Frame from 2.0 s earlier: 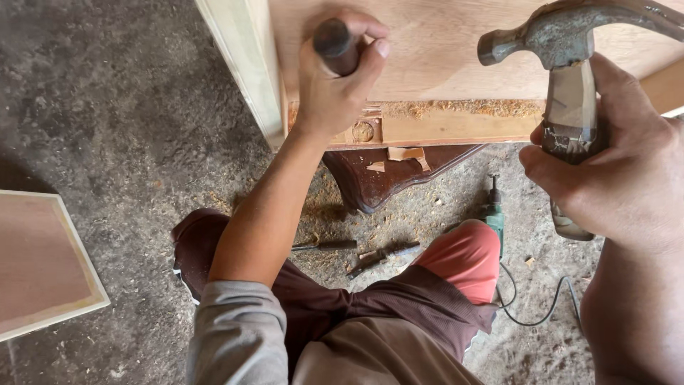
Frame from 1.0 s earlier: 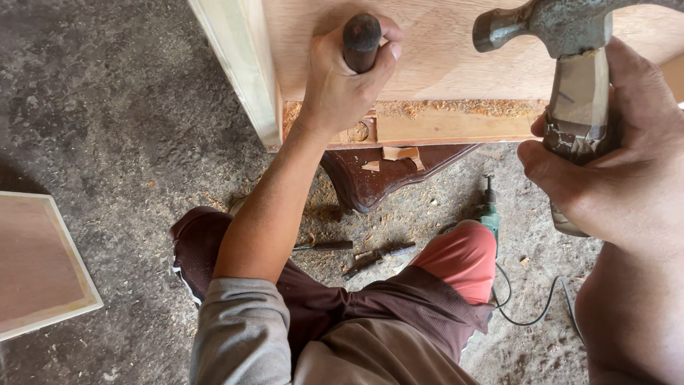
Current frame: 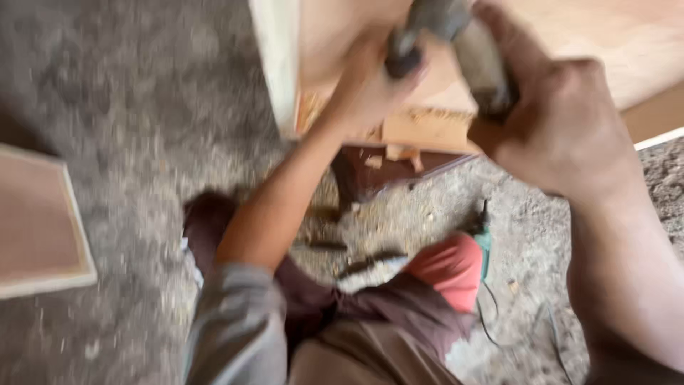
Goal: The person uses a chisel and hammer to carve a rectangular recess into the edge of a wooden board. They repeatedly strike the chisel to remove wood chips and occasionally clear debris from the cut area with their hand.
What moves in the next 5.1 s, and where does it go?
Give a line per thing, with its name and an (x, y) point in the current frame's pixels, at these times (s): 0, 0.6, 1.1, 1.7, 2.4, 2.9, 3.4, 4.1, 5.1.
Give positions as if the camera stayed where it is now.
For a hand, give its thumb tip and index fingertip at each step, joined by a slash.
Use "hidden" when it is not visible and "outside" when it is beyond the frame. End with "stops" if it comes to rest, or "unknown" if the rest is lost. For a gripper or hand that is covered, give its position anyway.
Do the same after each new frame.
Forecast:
chisel with dark brown handle: (402, 60) (348, 113) (376, 199) (377, 192) (380, 192) (371, 179) (365, 188) (367, 184) (375, 186)
claw hammer: (476, 59) (508, 219) (464, 253) (452, 297) (406, 285) (433, 291) (427, 294) (380, 276) (408, 324)
left hand: (415, 78)/(407, 56) (373, 128)/(366, 93) (399, 213)/(396, 210) (393, 207)/(386, 204) (404, 191)/(398, 192) (394, 178)/(396, 180) (390, 205)/(391, 197) (381, 215)/(388, 195) (401, 204)/(401, 197)
right hand: (483, 123)/(490, 24) (484, 241)/(494, 217) (442, 271)/(456, 244) (427, 272)/(447, 266) (403, 266)/(420, 252) (415, 287)/(434, 274) (411, 277)/(419, 270) (392, 261)/(404, 248) (405, 275)/(425, 273)

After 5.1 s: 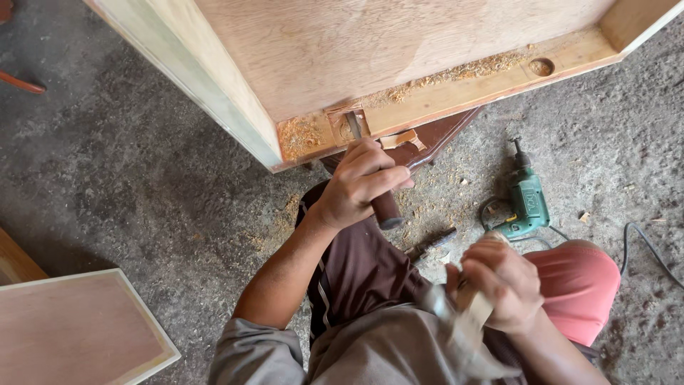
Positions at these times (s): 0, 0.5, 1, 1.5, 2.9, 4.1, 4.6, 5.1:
chisel with dark brown handle: (376, 182) (374, 165) (372, 184) (365, 186) (383, 206) (378, 176) (346, 93) (339, 110)
claw hammer: (468, 315) (453, 250) (481, 259) (468, 284) (480, 266) (432, 257) (508, 241) (489, 234)
left hand: (411, 189)/(407, 182) (405, 155)/(398, 148) (411, 191)/(405, 184) (402, 189)/(395, 180) (424, 203)/(425, 206) (398, 213)/(408, 184) (368, 101)/(357, 85) (342, 107)/(350, 91)
right hand: (445, 261)/(463, 254) (448, 241)/(456, 236) (460, 262)/(472, 244) (451, 261)/(463, 247) (464, 266)/(467, 254) (430, 251)/(442, 236) (473, 261)/(491, 236) (466, 249)/(470, 234)

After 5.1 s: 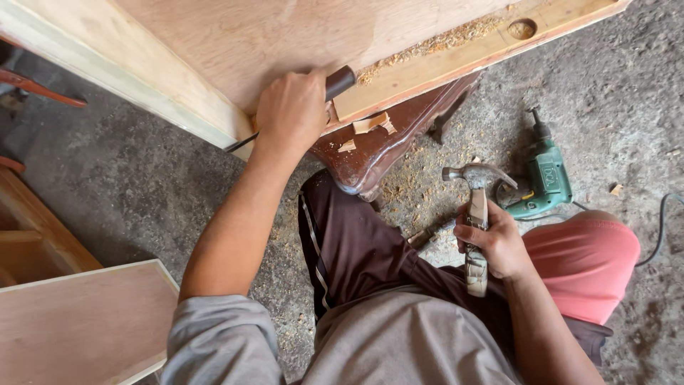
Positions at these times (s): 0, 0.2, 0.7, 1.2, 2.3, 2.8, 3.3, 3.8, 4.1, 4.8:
chisel with dark brown handle: (310, 98) (316, 98) (314, 100) (297, 127) (282, 221) (385, 215) (444, 163) (331, 144) (324, 141) (337, 140)
claw hammer: (478, 214) (480, 219) (478, 225) (475, 224) (455, 215) (433, 202) stops
left hand: (312, 95)/(320, 78) (317, 90)/(319, 79) (317, 93)/(317, 92) (310, 129)/(298, 116) (302, 227)/(297, 209) (403, 226)/(401, 226) (356, 161)/(323, 106) (318, 162)/(304, 136) (307, 149)/(305, 131) (311, 150)/(302, 132)
right hand: (457, 231)/(462, 215) (460, 233)/(464, 217) (458, 240)/(464, 222) (455, 239)/(461, 221) (430, 215)/(442, 195) (439, 206)/(429, 184) (442, 206)/(463, 160) (341, 185)/(341, 148) (335, 178)/(337, 140) (348, 180)/(348, 143)

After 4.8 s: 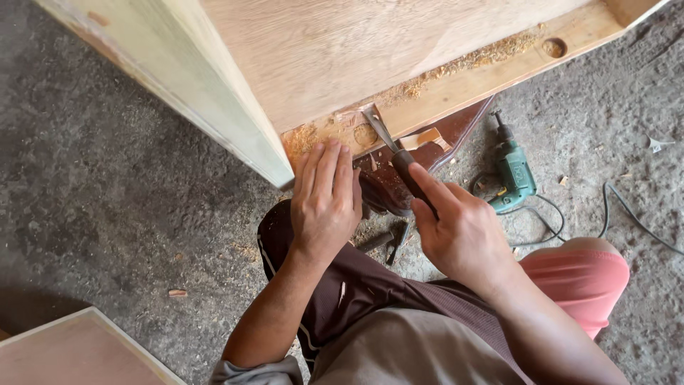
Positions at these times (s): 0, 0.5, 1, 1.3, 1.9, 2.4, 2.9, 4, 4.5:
chisel with dark brown handle: (404, 163) (406, 161) (444, 165) (483, 182) (498, 184) (499, 187) (486, 187) (519, 189) (466, 193)
left hand: (353, 170)/(343, 151) (346, 150)/(336, 128) (340, 124)/(332, 108) (366, 120)/(360, 114) (353, 121)/(348, 104) (339, 125)/(330, 103) (334, 119)/(331, 103) (359, 130)/(359, 121) (449, 182)/(455, 174)
right hand: (419, 205)/(419, 166) (415, 200)/(419, 161) (453, 209)/(456, 171) (491, 221)/(504, 184) (503, 222)/(515, 189) (503, 227)/(515, 193) (493, 222)/(500, 192) (520, 211)/(535, 189) (528, 162)/(492, 174)

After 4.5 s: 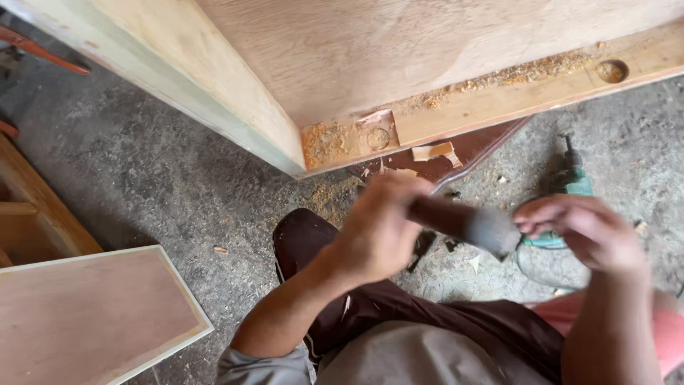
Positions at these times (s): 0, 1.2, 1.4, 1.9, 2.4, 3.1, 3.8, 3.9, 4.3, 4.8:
chisel with dark brown handle: (444, 217) (336, 66) (339, 67) (335, 67) (350, 67) (367, 53) (346, 76) (343, 80) (342, 69) (398, 78)
claw hammer: hidden (611, 215) (595, 191) (555, 162) (572, 126) (470, 60) (568, 132) (568, 134) (568, 141) (516, 108)
left hand: (431, 203)/(435, 197) (369, 88)/(336, 67) (369, 90)/(333, 69) (371, 88)/(335, 69) (380, 90)/(345, 74) (385, 74)/(361, 56) (377, 99)/(364, 84) (377, 99)/(360, 82) (376, 92)/(358, 70) (415, 99)/(393, 88)
right hand: (549, 198)/(511, 203) (588, 253)/(597, 207) (556, 241)/(584, 193) (519, 208)/(546, 160) (540, 190)/(570, 119) (423, 109)/outside (522, 182)/(595, 76) (520, 186)/(597, 79) (518, 193)/(596, 89) (517, 162)/(536, 78)

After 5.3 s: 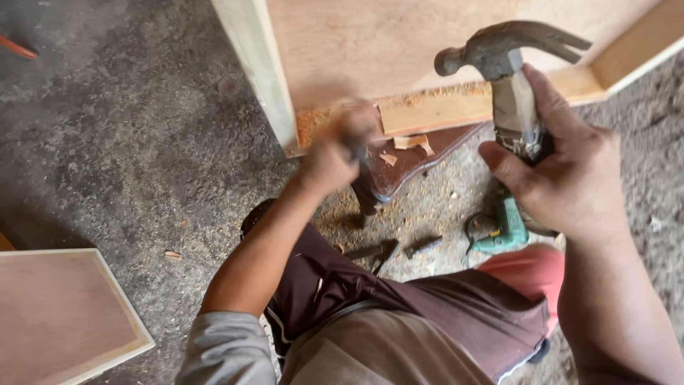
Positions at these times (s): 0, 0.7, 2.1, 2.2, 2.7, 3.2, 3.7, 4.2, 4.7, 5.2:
chisel with dark brown handle: (355, 143) (350, 72) (352, 115) (333, 105) (419, 169) (426, 161) (431, 159) (433, 146) (390, 80) (399, 176)
claw hammer: (515, 109) (532, 123) (523, 172) (512, 191) (504, 255) (498, 252) (505, 250) (523, 273) (528, 239) (504, 255)
left hand: (373, 128)/(380, 130) (379, 91)/(368, 78) (377, 107)/(364, 97) (371, 107)/(363, 88) (439, 164)/(438, 176) (449, 166)/(436, 167) (453, 163)/(443, 159) (458, 153)/(446, 143) (408, 79)/(415, 78) (428, 186)/(425, 184)
right hand: (491, 145)/(539, 66) (497, 154)/(545, 83) (495, 193)/(520, 144) (486, 213)/(503, 168) (483, 264)/(495, 232) (471, 262)/(483, 245) (473, 256)/(490, 241) (472, 256)/(513, 234) (482, 236)/(529, 209) (470, 262)/(489, 254)

